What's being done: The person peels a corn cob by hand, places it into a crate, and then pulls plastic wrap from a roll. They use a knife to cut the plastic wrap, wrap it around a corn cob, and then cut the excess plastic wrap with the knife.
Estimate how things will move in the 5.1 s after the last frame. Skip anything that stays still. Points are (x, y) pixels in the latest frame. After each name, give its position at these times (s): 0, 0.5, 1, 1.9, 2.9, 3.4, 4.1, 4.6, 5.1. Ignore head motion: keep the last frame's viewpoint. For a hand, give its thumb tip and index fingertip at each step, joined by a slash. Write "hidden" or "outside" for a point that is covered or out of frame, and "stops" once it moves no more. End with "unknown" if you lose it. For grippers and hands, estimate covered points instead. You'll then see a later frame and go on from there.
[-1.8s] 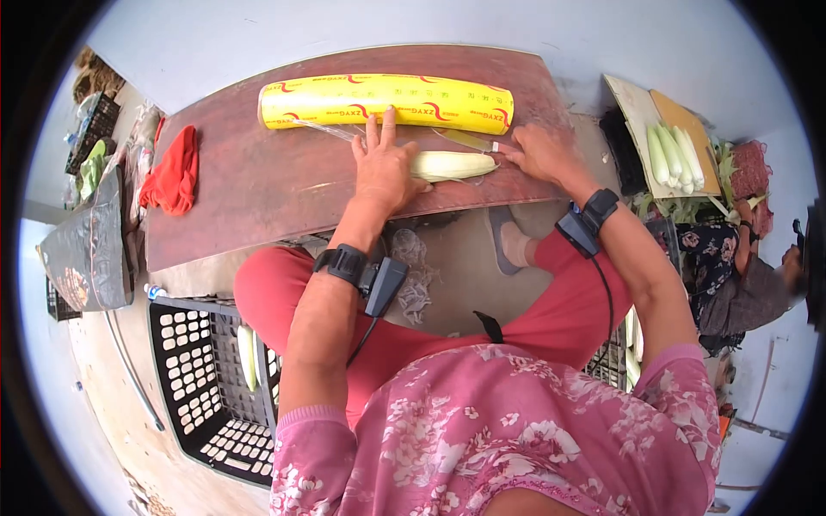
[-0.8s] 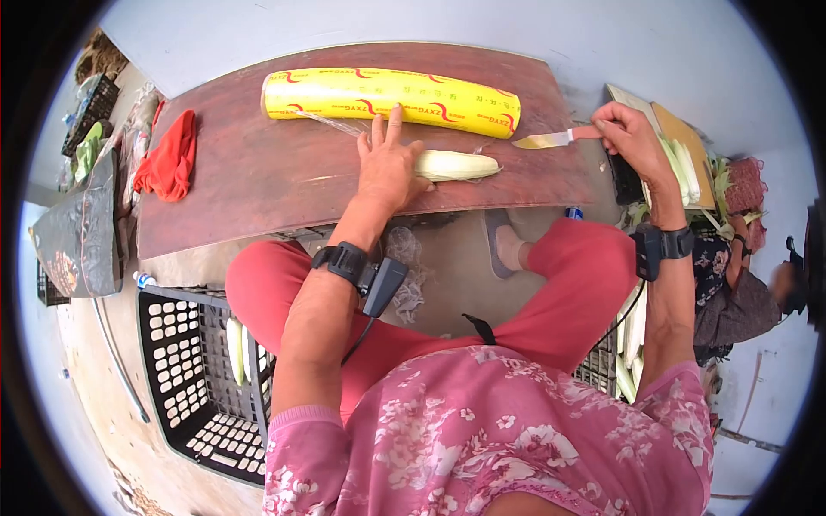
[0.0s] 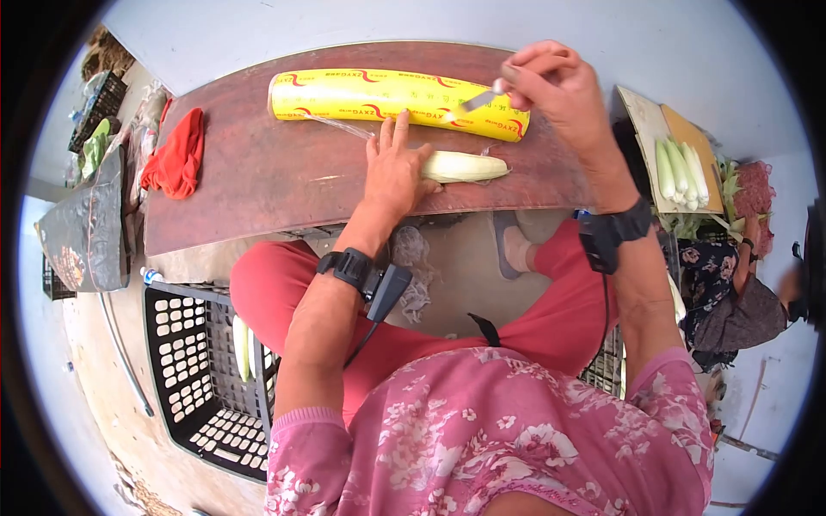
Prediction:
small knife with pink handle: (497, 89) (456, 79) (429, 105) (403, 115) (390, 122) (385, 130) (392, 114) (458, 99) (476, 88)
right hand: (510, 71)/(515, 77) (471, 62)/(473, 63) (437, 94)/(438, 87) (402, 117)/(405, 110) (393, 120)/(394, 114) (390, 129)/(389, 121) (400, 114)/(399, 103) (465, 131)/(453, 125) (467, 135)/(458, 124)

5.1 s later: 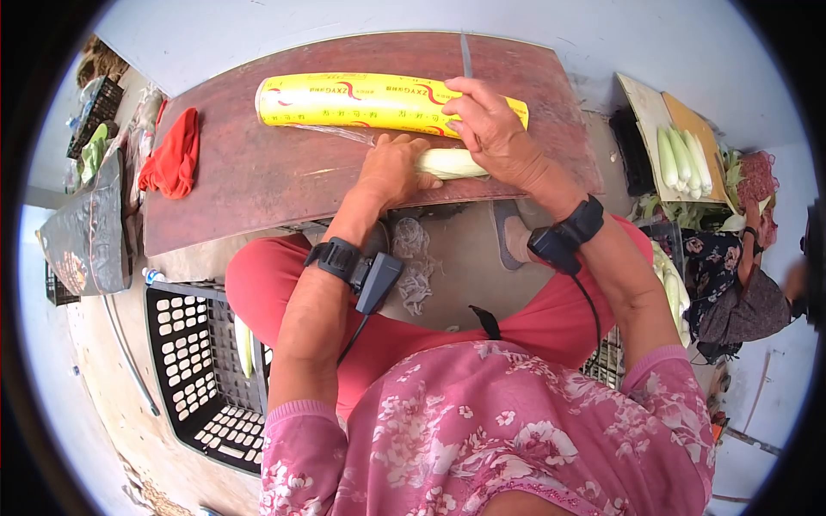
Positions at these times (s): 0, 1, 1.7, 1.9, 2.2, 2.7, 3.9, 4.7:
small knife with pink handle: (467, 75) (390, 106) (379, 113) (379, 112) (367, 129) (373, 126) (380, 122) (385, 112)
yellow plastic wrap roll: (392, 103) (375, 100) stops
right hand: (459, 123)/(450, 112) (394, 106)/(392, 96) (381, 111)/(381, 103) (380, 112)/(380, 106) (372, 128)/(372, 122) (375, 119)/(386, 127) (381, 123)/(382, 113) (388, 116)/(387, 107)

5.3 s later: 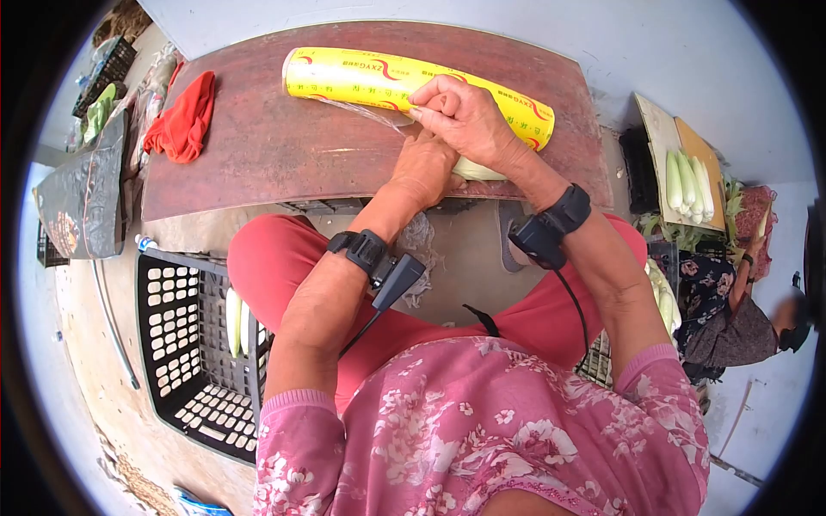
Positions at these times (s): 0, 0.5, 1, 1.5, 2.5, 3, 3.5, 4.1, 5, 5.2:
small knife with pink handle: (412, 115) (427, 105) hidden hidden (408, 119) (402, 121) (400, 129) (410, 114) (424, 108) (416, 116)
left hand: (453, 185)/(462, 131) (456, 183)/(460, 147) (459, 182)/(460, 142) (459, 182)/(457, 146) (459, 182)/(463, 125) (462, 186)/(461, 130) (464, 187)/(459, 128) (463, 184)/(463, 140) (462, 185)/(458, 148) (464, 181)/(461, 139)
right hand: (415, 115)/(416, 105) (434, 90)/(433, 90) (458, 137)/(454, 120) (472, 167)/(466, 144) (416, 119)/(427, 119) (409, 123)/(423, 122) (402, 128)/(420, 132) (411, 111)/(425, 114) (425, 105)/(436, 111) (419, 113)/(433, 116)

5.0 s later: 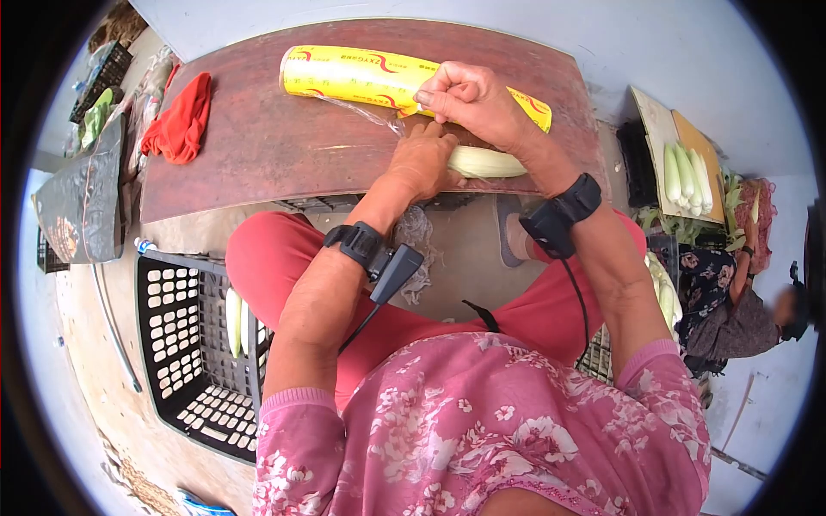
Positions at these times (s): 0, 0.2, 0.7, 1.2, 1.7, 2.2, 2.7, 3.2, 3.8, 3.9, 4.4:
small knife with pink handle: (418, 102) (410, 110) (402, 129) (421, 104) (421, 106) (415, 105) (388, 149) (422, 106) (397, 129) (394, 141) (485, 55)
right hand: (419, 99)/(430, 104) (413, 107)/(427, 111) (404, 119)/(418, 128) (423, 96)/(431, 102) (422, 96)/(432, 103) (412, 100)/(425, 104) (394, 147)/(411, 147) (424, 102)/(432, 106) (397, 122)/(410, 127) (392, 129)/(406, 133) (501, 52)/(491, 51)

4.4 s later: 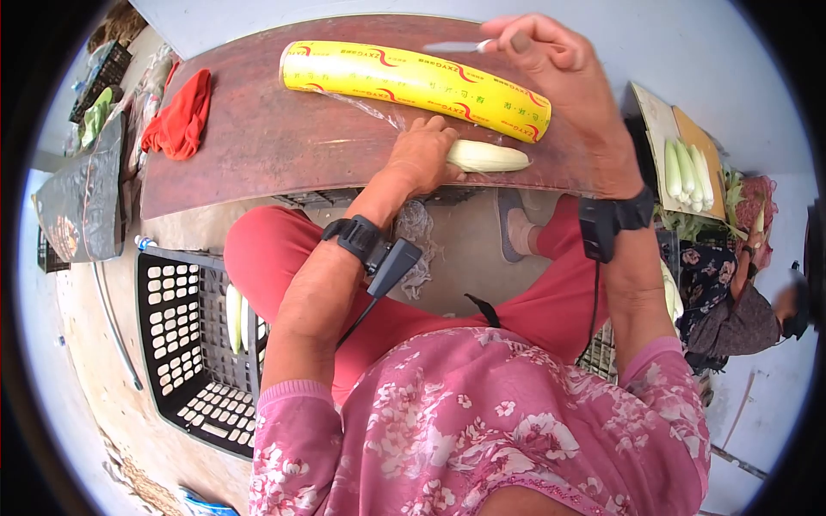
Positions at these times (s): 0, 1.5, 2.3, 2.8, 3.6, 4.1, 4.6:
small knife with pink handle: (483, 46) hidden hidden hidden (584, 152) stops
left hand: (455, 175)/(453, 138) (465, 176)/(451, 147) (467, 170)/(454, 147) (463, 166)/(448, 147) (464, 156)/(445, 145) stops
right hand: (498, 43)/(489, 43) (481, 113)/(480, 109) (501, 129)/(495, 125) (540, 144)/(544, 144) (540, 171)/(552, 153) (512, 180)/(522, 176) (533, 177)/(534, 172)

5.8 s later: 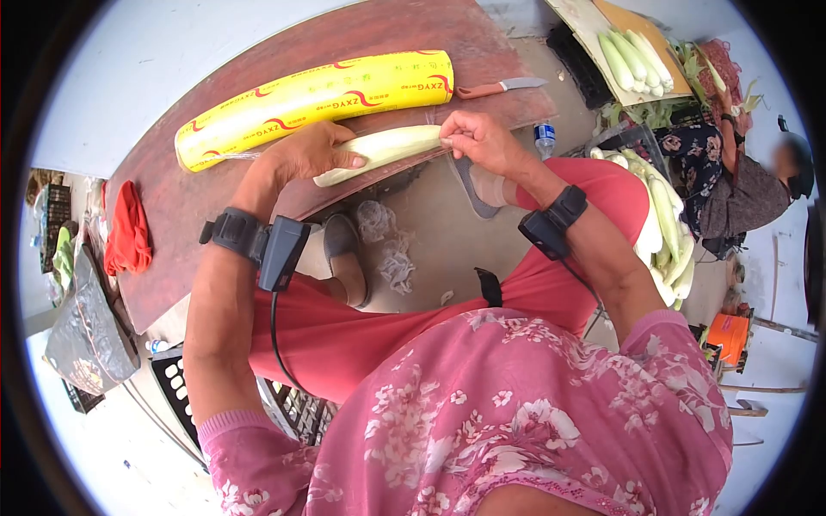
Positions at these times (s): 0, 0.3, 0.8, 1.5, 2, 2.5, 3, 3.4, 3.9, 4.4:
left hand: (364, 166)/(354, 154) (363, 166)/(355, 155) (364, 165)/(356, 155) (358, 141)/(359, 140) (354, 137)/(355, 146) (354, 137)/(358, 140) (281, 134)/(285, 123) (371, 170)/(361, 137) (326, 145)/(322, 146) (310, 135)/(307, 142)
right hand: (446, 139)/(444, 139) (445, 125)/(451, 123) (442, 119)/(446, 117) (444, 119)/(445, 117) (413, 164)/(403, 144) (392, 170)/(385, 120) (391, 161)/(384, 120) (391, 162)/(383, 123) (393, 165)/(385, 122) (397, 157)/(366, 131)

